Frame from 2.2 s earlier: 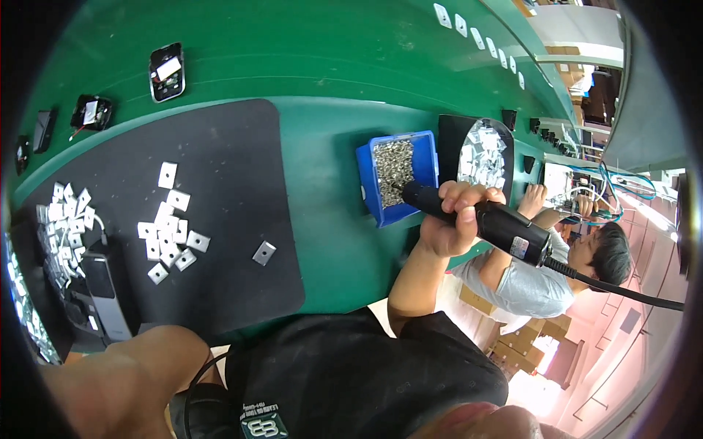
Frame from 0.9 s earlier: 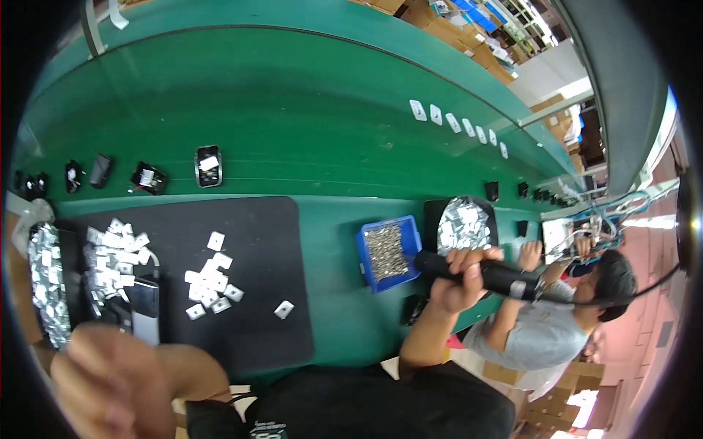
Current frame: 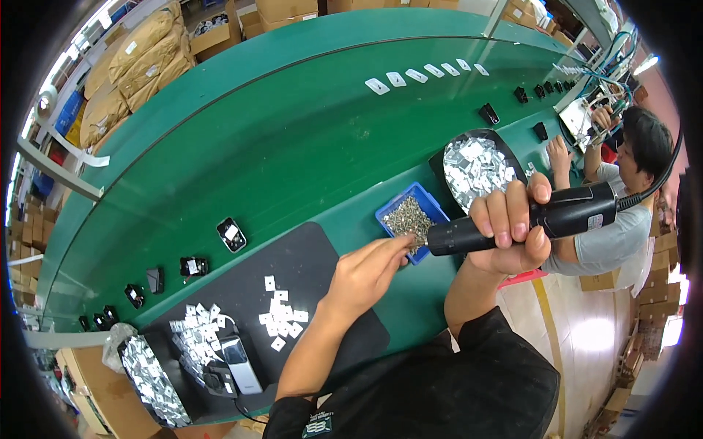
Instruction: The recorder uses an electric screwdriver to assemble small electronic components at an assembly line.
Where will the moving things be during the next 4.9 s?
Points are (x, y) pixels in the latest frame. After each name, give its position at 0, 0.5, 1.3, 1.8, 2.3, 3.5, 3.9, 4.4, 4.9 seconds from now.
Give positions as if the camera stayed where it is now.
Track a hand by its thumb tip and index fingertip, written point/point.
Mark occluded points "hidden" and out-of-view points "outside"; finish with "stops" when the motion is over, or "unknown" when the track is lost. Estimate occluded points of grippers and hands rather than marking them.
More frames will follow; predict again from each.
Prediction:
black electric screwdriver: (525, 219) (581, 247) (564, 223) (529, 209) (475, 184) (453, 223) (399, 223) (489, 271) (560, 221)
left hand: (399, 253)/(408, 236) (415, 239)/(423, 231) (323, 427)/(337, 427) (339, 377)/(341, 378) (334, 374)/(335, 376) (335, 296)/(331, 292) (348, 291)/(343, 287) (292, 310)/(284, 304) (336, 399)/(314, 395)
right hand: (542, 240)/(546, 191) (577, 278)/(597, 237) (578, 229)/(576, 190) (552, 213)/(547, 173) (499, 184)/(497, 155) (452, 233)/(457, 197) (398, 240)/(406, 203) (475, 292)/(493, 246) (574, 227)/(585, 192)

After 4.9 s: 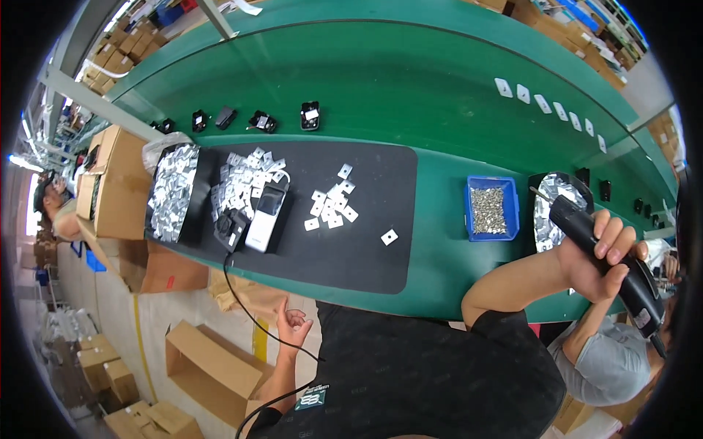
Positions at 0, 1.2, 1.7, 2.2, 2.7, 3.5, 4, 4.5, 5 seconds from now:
black electric screwdriver: (610, 260) (628, 275) (619, 290) (614, 242) (601, 245) (587, 228) (592, 231) (590, 215) (581, 203)
small metal plate with hole: (389, 237) (389, 237) (389, 237) (389, 237) (389, 237) (389, 237) (389, 237) (389, 237) (377, 214)
small bunch of metal plates: (333, 203) (333, 203) (333, 203) (333, 203) (333, 203) (333, 203) (333, 203) (333, 203) (357, 196)
left hand: (308, 320)/(293, 302) (244, 397)/(266, 392) (409, 248)/(431, 225) (420, 253)/(424, 236) (427, 264)/(438, 252) (439, 224)/(441, 222) (374, 237)/(369, 194) unknown
right hand: (618, 274)/(639, 249) (618, 270)/(638, 249) (607, 283)/(625, 263) (601, 233)/(617, 216) (588, 240)/(610, 221) (596, 253)/(624, 211) (603, 252)/(623, 221) (612, 248)/(625, 211) (609, 230)/(618, 195)

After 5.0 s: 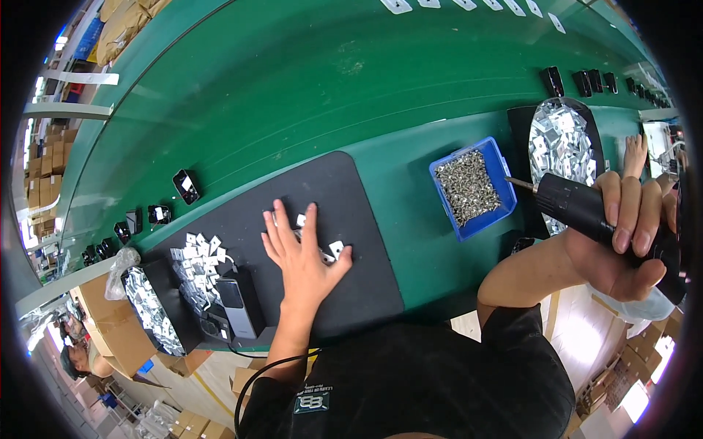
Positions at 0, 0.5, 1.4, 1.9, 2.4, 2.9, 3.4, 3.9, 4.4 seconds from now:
black electric screwdriver: (615, 225) (591, 178) (634, 193) (631, 186) (632, 201) (630, 214) (622, 214) (614, 212) (616, 225)
small metal plate with hole: (337, 249) (323, 258) hidden hidden hidden hidden hidden hidden hidden
left hand: (345, 252)/(312, 207) (336, 253)/(314, 215) (422, 211)/(419, 172) (482, 193)/(481, 184) (475, 202)/(484, 190) (477, 206)/(485, 190) (459, 169)/(471, 161) (463, 185)/(477, 174) (475, 193)/(490, 174)
right hand: (647, 295)/(668, 224) (579, 180)/(595, 128) (627, 204)/(637, 122) (623, 199)/(632, 137) (630, 218)/(647, 166) (628, 236)/(643, 185) (646, 243)/(657, 200) (638, 242)/(651, 197) (642, 263)/(657, 213)

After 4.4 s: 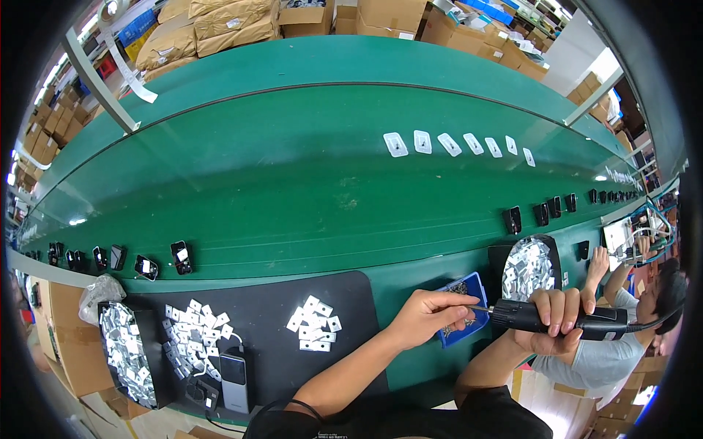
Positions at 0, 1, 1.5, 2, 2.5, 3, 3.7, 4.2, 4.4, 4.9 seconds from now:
black electric screwdriver: (560, 320) (559, 327) (561, 329) (556, 347) (563, 331) (575, 346) (578, 348) (580, 342) (580, 343) (581, 350)
small metal plate with hole: hidden hidden hidden hidden hidden (311, 303) (307, 296) (309, 300) (329, 275) (490, 218)
left hand: (464, 312)/(476, 299) (461, 311)/(464, 309) (461, 309)/(470, 303) (460, 305)/(467, 309) (473, 343)/(480, 308) (307, 312)/(298, 305) (302, 302)/(298, 299) (308, 304)/(306, 294) (327, 281)/(322, 276) (489, 223)/(486, 218)
right hand: (579, 336)/(590, 307) (574, 355)/(588, 318) (581, 356)/(595, 321) (548, 382)/(592, 326) (577, 354)/(597, 309) (594, 367)/(616, 323) (600, 374)/(618, 345) (602, 364)/(621, 337) (603, 365)/(624, 339) (607, 379)/(635, 353)

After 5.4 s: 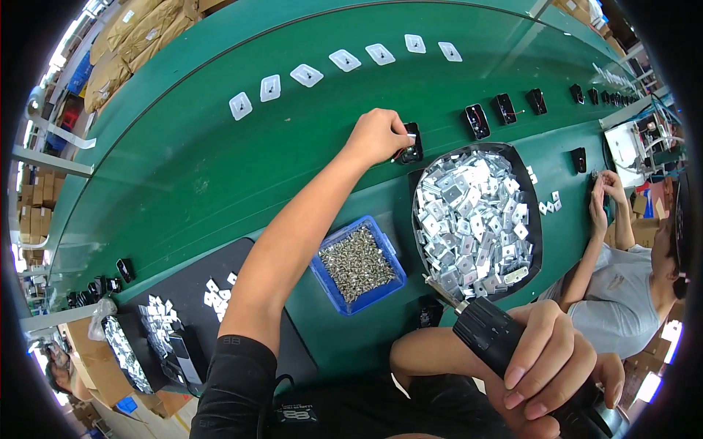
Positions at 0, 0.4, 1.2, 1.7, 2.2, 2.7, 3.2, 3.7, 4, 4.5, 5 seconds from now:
black electric screwdriver: (533, 368) (534, 364) (518, 361) (448, 365) (432, 358) (431, 375) (496, 372) (475, 364) (475, 372) (468, 382) (468, 390)
black plastic housing with red wire: (408, 144) (403, 144) (322, 219) (310, 278) (307, 283) (301, 299) (259, 206) (240, 204) (215, 215) stops
small metal plate with hole: (410, 137) (403, 141) (340, 207) (329, 268) (325, 272) (316, 292) (262, 230) (238, 198) (216, 211) stops
left hand: (407, 142)/(399, 139) (396, 142)/(402, 111) (343, 247)/(338, 156) (339, 305)/(337, 238) (337, 304)/(338, 235) (334, 318)/(338, 253) (281, 220)/(264, 178) (258, 222)/(231, 177) (357, 280)/(356, 275) (370, 281)/(375, 277) (371, 288)/(369, 279)
right hand: outside/(626, 402) (549, 436)/(628, 394) (540, 430)/(619, 368) (461, 437)/(549, 388) (449, 422)/(538, 380) outside/(524, 416) outside/(593, 407) (490, 428)/(581, 387) (477, 428)/(578, 380) (461, 420)/(559, 376) (468, 428)/(551, 389)

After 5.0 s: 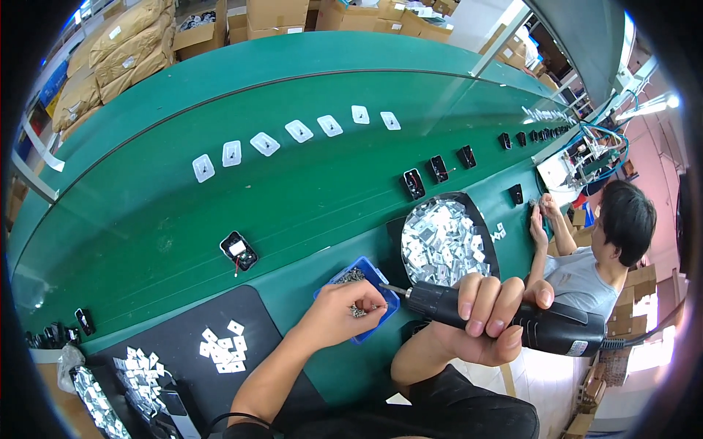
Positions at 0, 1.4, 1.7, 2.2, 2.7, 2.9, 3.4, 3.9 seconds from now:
black electric screwdriver: (505, 316) (509, 320) (509, 319) (501, 310) (501, 305) (514, 306) (542, 307) (544, 299)
small metal plate with hole: (236, 327) (236, 327) (236, 327) (237, 327) (262, 305) (322, 268) (388, 185) (386, 188)
left hand: (380, 313)/(379, 304) (376, 312)/(384, 303) (338, 306)/(338, 258) (242, 335)/(234, 318) (264, 311)/(254, 307) (314, 274)/(310, 265) (386, 192)/(377, 187) (385, 190)/(379, 184)
right hand: (517, 337)/(548, 294) (528, 341)/(549, 295) (549, 336)/(569, 293) (544, 330)/(561, 289) (542, 326)/(559, 281) (546, 334)/(565, 285) (560, 331)/(580, 293) (554, 327)/(579, 289)

